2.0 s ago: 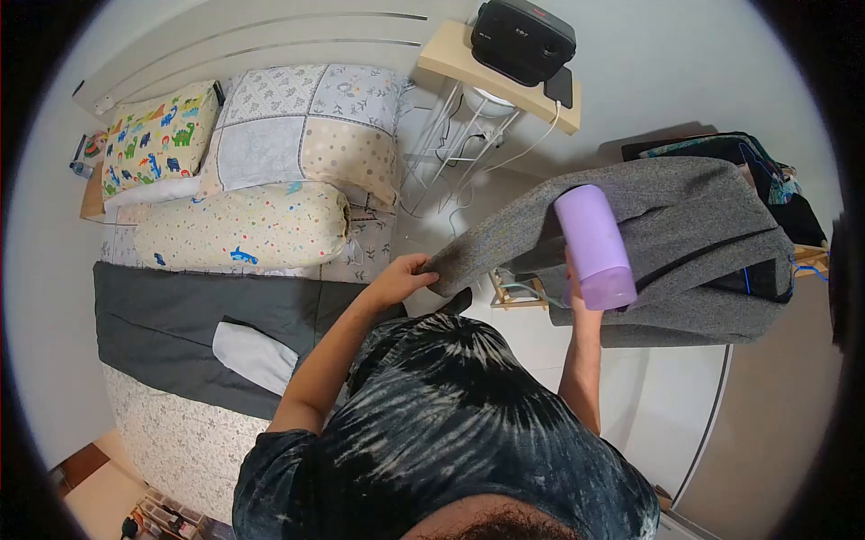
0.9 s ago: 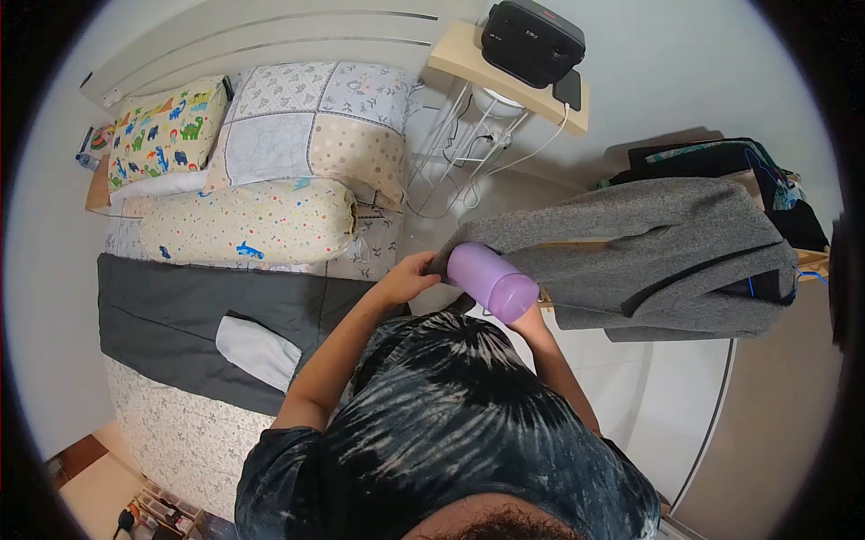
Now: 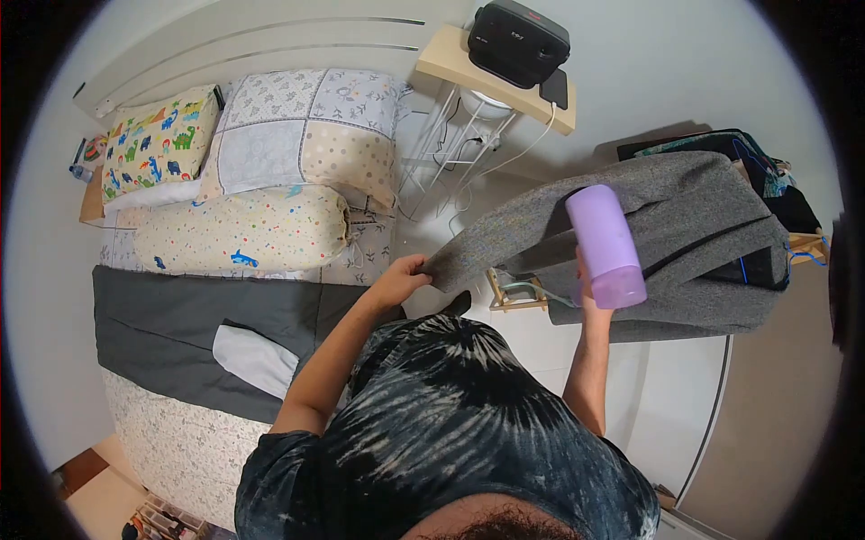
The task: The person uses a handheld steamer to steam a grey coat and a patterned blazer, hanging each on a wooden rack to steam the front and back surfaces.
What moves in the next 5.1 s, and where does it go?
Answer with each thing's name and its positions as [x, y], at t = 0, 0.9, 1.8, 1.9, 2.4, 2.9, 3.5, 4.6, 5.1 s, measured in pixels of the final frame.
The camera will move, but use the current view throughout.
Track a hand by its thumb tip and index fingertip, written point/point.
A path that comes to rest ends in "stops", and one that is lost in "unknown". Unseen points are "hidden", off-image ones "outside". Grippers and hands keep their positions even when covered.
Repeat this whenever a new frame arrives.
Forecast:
purple handheld steamer: [605, 247] [601, 257] [648, 282] [628, 284] [647, 260] [710, 266] [631, 302] [610, 282] [563, 298]
grey coat: [669, 243] [667, 244] [687, 244] [684, 246] [690, 260] [658, 236] [669, 250] [655, 240] [646, 231]
left hand: [429, 281]/[439, 269] [437, 282]/[429, 277] [434, 277]/[436, 275] [434, 277]/[436, 275] [438, 280]/[440, 279] [437, 282]/[439, 281] [438, 280]/[438, 280] [446, 286]/[449, 282] [453, 278]/[444, 284]
right hand: [579, 255]/[587, 258] [580, 266]/[587, 260] [623, 290]/[634, 284] [601, 298]/[616, 290] [614, 264]/[623, 259] [687, 261]/[693, 261] [612, 309]/[623, 307] [594, 289]/[609, 280] [549, 305]/[559, 302]

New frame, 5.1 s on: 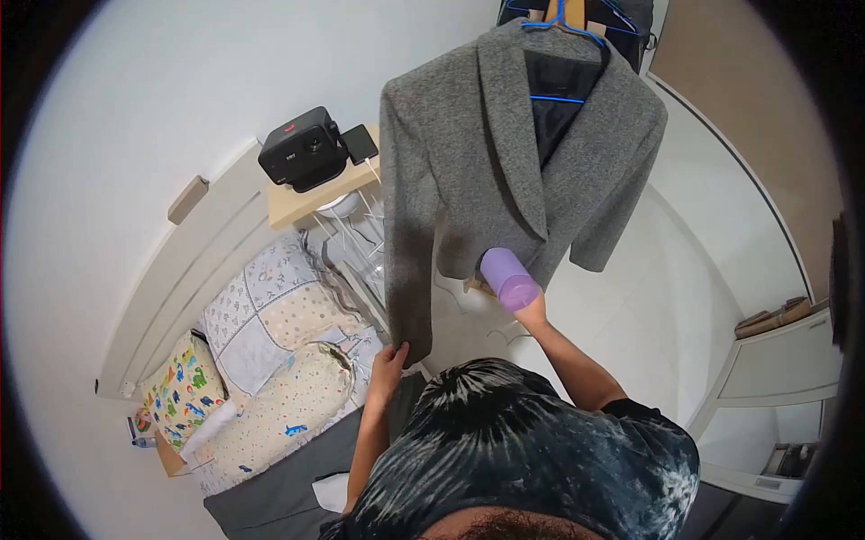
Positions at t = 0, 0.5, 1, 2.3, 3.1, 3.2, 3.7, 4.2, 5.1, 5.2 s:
purple handheld steamer: [510, 278] [592, 232] [594, 219] [619, 180] [638, 163] [626, 184] [561, 295] [551, 277] [547, 281] [553, 275]
grey coat: [514, 162] [496, 170] [492, 169] [489, 166] [490, 173] [491, 173] [492, 172] [499, 173] stops
left hand: [405, 345]/[407, 352] [421, 334]/[419, 345] [429, 331]/[423, 342] [428, 328]/[424, 340] [429, 328]/[428, 339] [429, 330]/[428, 339] [431, 330]/[430, 341] [430, 336]/[424, 351] stops
right hand: [502, 295]/[510, 283] [583, 250]/[589, 238] [584, 238]/[592, 216] [609, 193]/[617, 175] [627, 184]/[636, 166] [617, 201]/[627, 184] [560, 306]/[563, 296] [554, 282]/[558, 275] [549, 286]/[551, 279] [550, 278]/[552, 270]

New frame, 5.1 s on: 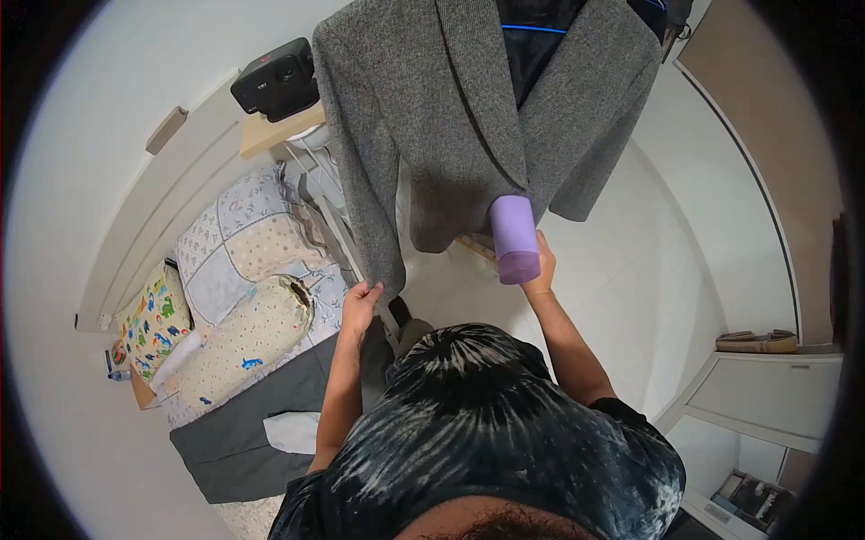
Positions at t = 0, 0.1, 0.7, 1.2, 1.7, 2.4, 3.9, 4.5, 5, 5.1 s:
purple handheld steamer: [515, 239] [522, 233] [508, 248] [555, 233] [568, 218] [480, 206] [638, 167] [626, 177] [597, 194] [593, 201]
grey coat: [480, 115] [479, 116] [481, 116] [479, 124] [480, 118] [476, 119] [513, 114] [509, 120] [512, 112] [514, 111]
left hand: [382, 284]/[379, 296] [381, 284]/[376, 297] [383, 286]/[383, 294] [385, 283]/[385, 291] [387, 283]/[391, 282] [377, 290]/[377, 300] [389, 267]/[390, 273] [381, 265]/[380, 274] [378, 272]/[381, 272] [378, 273]/[381, 273]
right hand: [516, 245]/[520, 238] [517, 236]/[521, 227] [508, 258]/[514, 252] [544, 250]/[553, 238] [553, 234]/[556, 223] [482, 209]/[480, 189] [627, 187]/[636, 173] [606, 190]/[617, 179] [585, 206]/[591, 197] [583, 210]/[590, 202]

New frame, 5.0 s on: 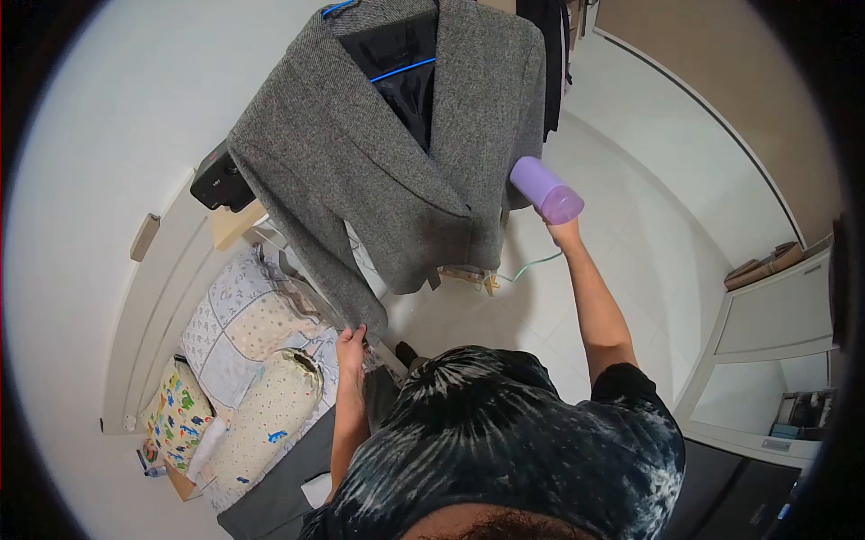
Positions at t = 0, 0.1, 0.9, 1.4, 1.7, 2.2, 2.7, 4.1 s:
purple handheld steamer: [546, 190] [544, 199] [564, 218] [594, 218] [616, 234] [627, 234] [634, 241] [672, 257]
grey coat: [409, 155] [409, 155] [414, 165] [414, 165] [414, 165] [414, 165] [414, 165] [359, 241]
blue clothes hanger: [346, 5] [346, 5] [346, 5] [346, 5] [346, 5] [346, 5] [346, 5] [215, 91]
left hand: [363, 327]/[366, 326] [362, 327]/[366, 326] [339, 291]/[315, 277] outside outside outside outside [168, 15]/[187, 21]
right hand: [538, 206]/[542, 195] [538, 211]/[542, 200] [551, 237]/[560, 225] [569, 232]/[573, 227] [590, 245]/[593, 241] [598, 239]/[607, 234] [605, 249]/[616, 234] [639, 255]/[639, 249]

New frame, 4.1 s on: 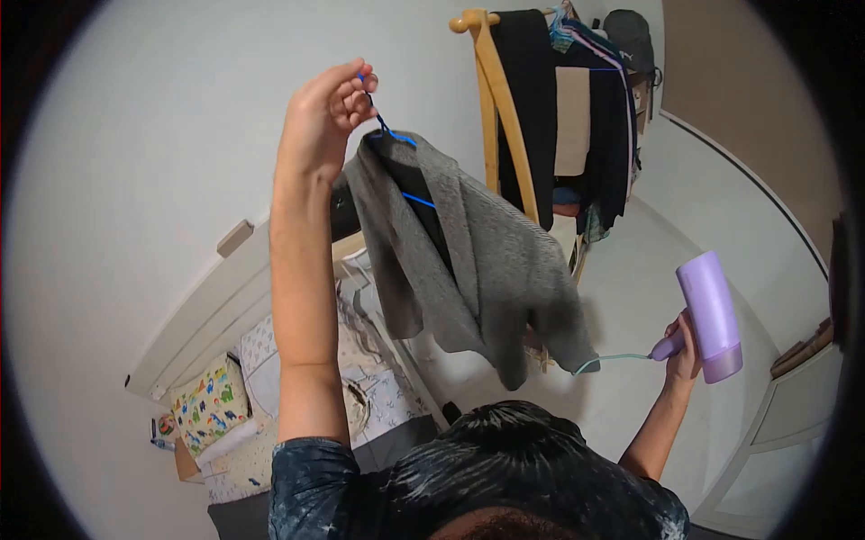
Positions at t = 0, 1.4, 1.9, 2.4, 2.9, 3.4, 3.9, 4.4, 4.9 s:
purple handheld steamer: [708, 317] [721, 333] [738, 331] [733, 335] [735, 344] [717, 313] [598, 305] [487, 293] [449, 309]
grey coat: [466, 259] [338, 189] [381, 233] [509, 191] [521, 187] [501, 202] [512, 203] [529, 204] [523, 203]
blue clothes hanger: [385, 130] [178, 111] [300, 76] [459, 64] [488, 75] stops
left hand: [355, 59]/[366, 70] [129, 60]/[145, 66] outside outside/[445, 12] outside/[450, 4] [395, 196]/[390, 187] [423, 336]/[420, 333] [418, 370]/[416, 365] [413, 382]/[413, 378]
right hand: [679, 317]/[680, 312] [694, 331]/[699, 322] [712, 324]/[713, 312] [704, 340]/[705, 323] [709, 345]/[710, 328] [690, 317]/[687, 303] [580, 327]/[582, 319] [484, 295]/[483, 280] [450, 319]/[445, 303]

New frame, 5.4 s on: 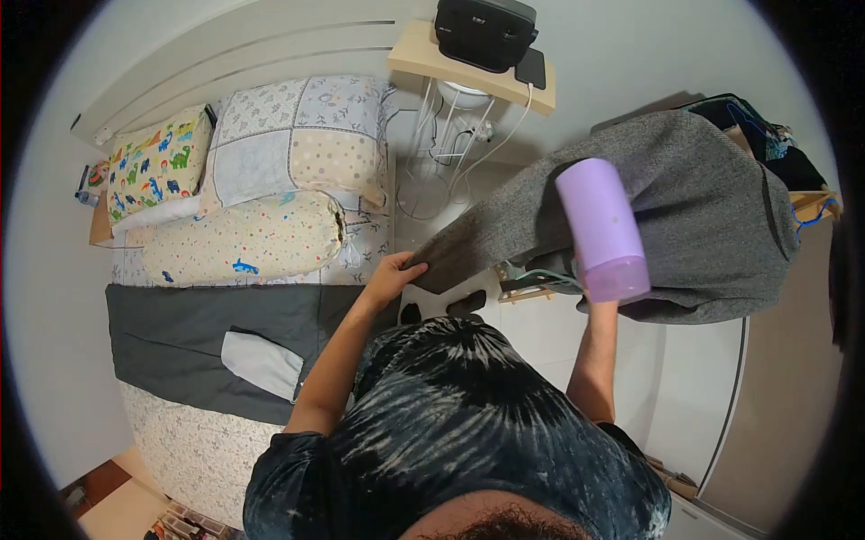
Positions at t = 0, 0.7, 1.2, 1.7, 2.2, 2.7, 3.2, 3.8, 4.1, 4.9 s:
purple handheld steamer: [603, 229] [608, 235] [507, 262] [620, 250] [567, 248] [603, 235] [514, 257] [586, 246] [609, 244] [483, 283]
grey coat: [662, 220] [653, 220] [641, 223] [662, 220] [657, 223] [657, 222] [649, 225] [655, 225] [659, 223] [648, 227]
left hand: [425, 267]/[429, 264] [412, 273]/[416, 269] [412, 270]/[417, 265] [414, 268]/[417, 268] [419, 274]/[422, 273] [416, 277]/[421, 277] [422, 278]/[426, 279] [424, 280]/[427, 283] [426, 280]/[428, 280] [429, 279]/[435, 271]
right hand: [582, 250]/[592, 235] [579, 237]/[582, 235] [499, 281]/[501, 267] [591, 251]/[596, 248] [585, 246]/[586, 243] [601, 241]/[590, 238] [505, 277]/[509, 259] [563, 260]/[573, 249] [590, 250]/[595, 245] [477, 302]/[482, 281]

